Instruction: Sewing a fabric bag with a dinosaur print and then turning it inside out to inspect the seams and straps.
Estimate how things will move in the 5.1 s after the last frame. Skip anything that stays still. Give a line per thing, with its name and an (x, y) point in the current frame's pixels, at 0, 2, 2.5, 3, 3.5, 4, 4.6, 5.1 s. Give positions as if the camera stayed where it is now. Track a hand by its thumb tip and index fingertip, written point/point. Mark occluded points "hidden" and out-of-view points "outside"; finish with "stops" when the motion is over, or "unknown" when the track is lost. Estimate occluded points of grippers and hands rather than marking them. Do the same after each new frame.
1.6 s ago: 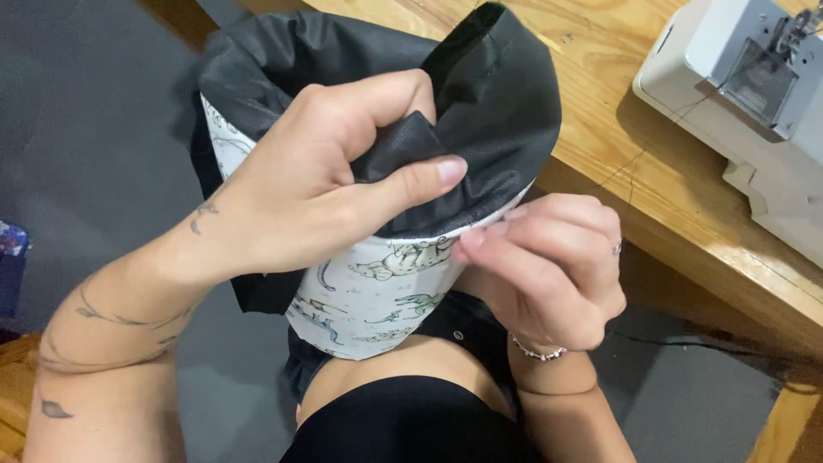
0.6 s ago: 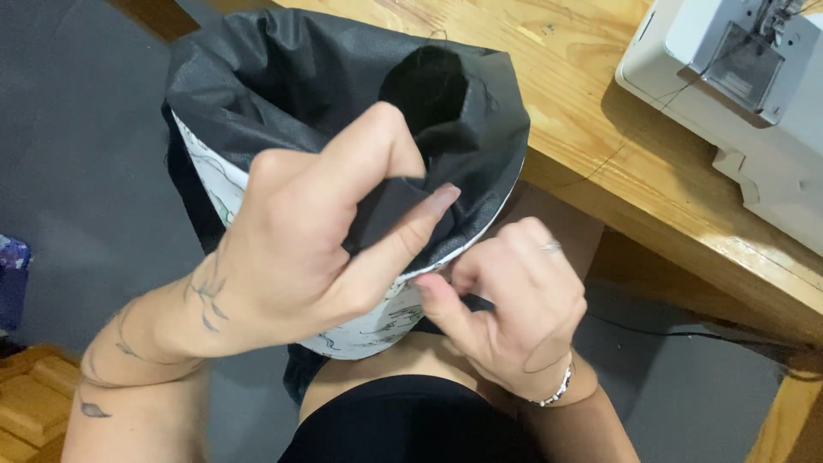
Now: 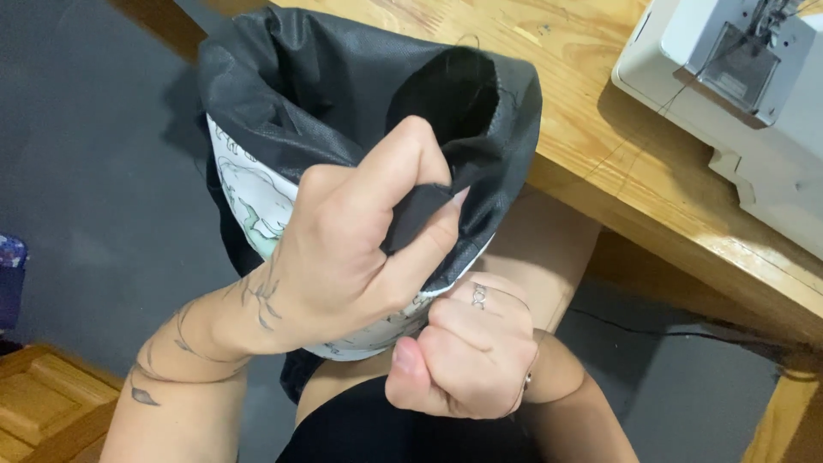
dinosaur print fabric bag with black lining: (366, 174) (537, 262) (503, 181) (451, 175) (444, 179) (437, 187) (399, 173) (371, 173)
silver metal scissors: hidden outside outside outside (716, 281) (771, 113) (698, 143) (477, 24)
left hand: (458, 190)/(418, 212) (578, 232)/(575, 174) (524, 246)/(471, 195) (518, 188)/(477, 193) (544, 192)/(480, 194) (570, 199)/(517, 184) (500, 243)/(498, 154) (455, 227)/(422, 166)
right hand: (406, 339)/(453, 363) outside unknown

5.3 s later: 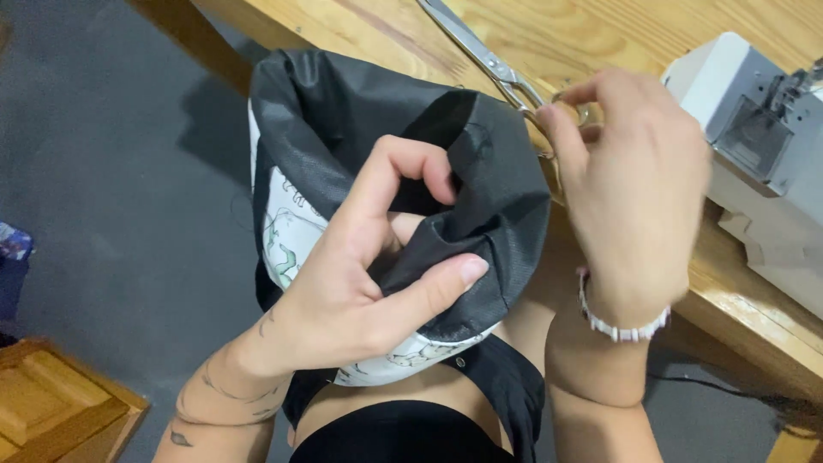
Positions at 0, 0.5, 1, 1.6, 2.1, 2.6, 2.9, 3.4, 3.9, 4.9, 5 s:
dinosaur print fabric bag with black lining: (399, 212) (395, 209) (400, 213) (412, 208) (391, 197) (374, 196) (385, 213) (384, 214) (376, 219) (371, 218) (369, 221)
left hand: (474, 264)/(443, 210) (483, 241)/(449, 194) (490, 240)/(462, 195) (500, 251)/(447, 156) (459, 299)/(471, 302) (521, 309)/(531, 288) (470, 328)/(461, 287) (452, 299)/(449, 277) (461, 307)/(446, 277) (465, 310)/(450, 249) (464, 304)/(454, 256)
right hand: (549, 106)/(569, 115) (502, 307)/(479, 302) (489, 317)/(496, 291) (526, 313)/(532, 296) (521, 274)/(515, 258) (511, 327)/(514, 303) (531, 301)/(517, 296) (478, 301)/(464, 279) (438, 294)/(542, 310) (479, 352)/(474, 318) (523, 388)/(505, 354)

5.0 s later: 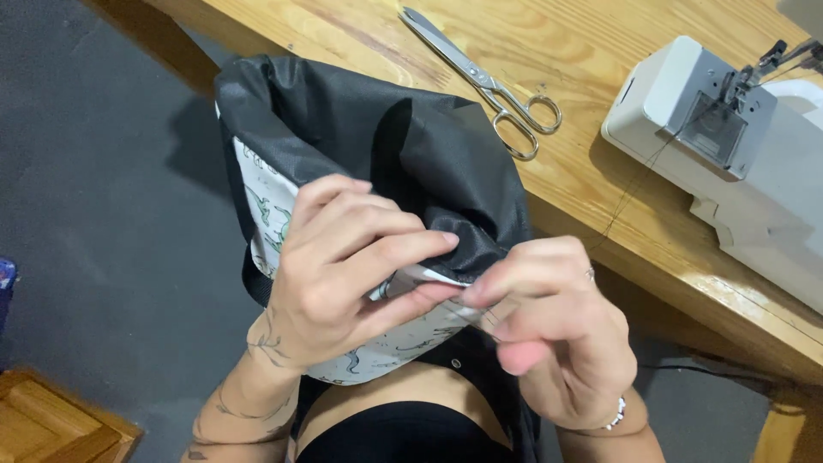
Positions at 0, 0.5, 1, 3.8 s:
dinosaur print fabric bag with black lining: (366, 212) (378, 218) (387, 224) (354, 215)
left hand: (458, 286)/(446, 243) (468, 287)/(461, 253) (489, 304)/(486, 278) (291, 254)/(310, 206)
right hand: (515, 354)/(498, 330) (593, 413)/(589, 383) (490, 297)/(546, 310) (509, 274)/(537, 256)

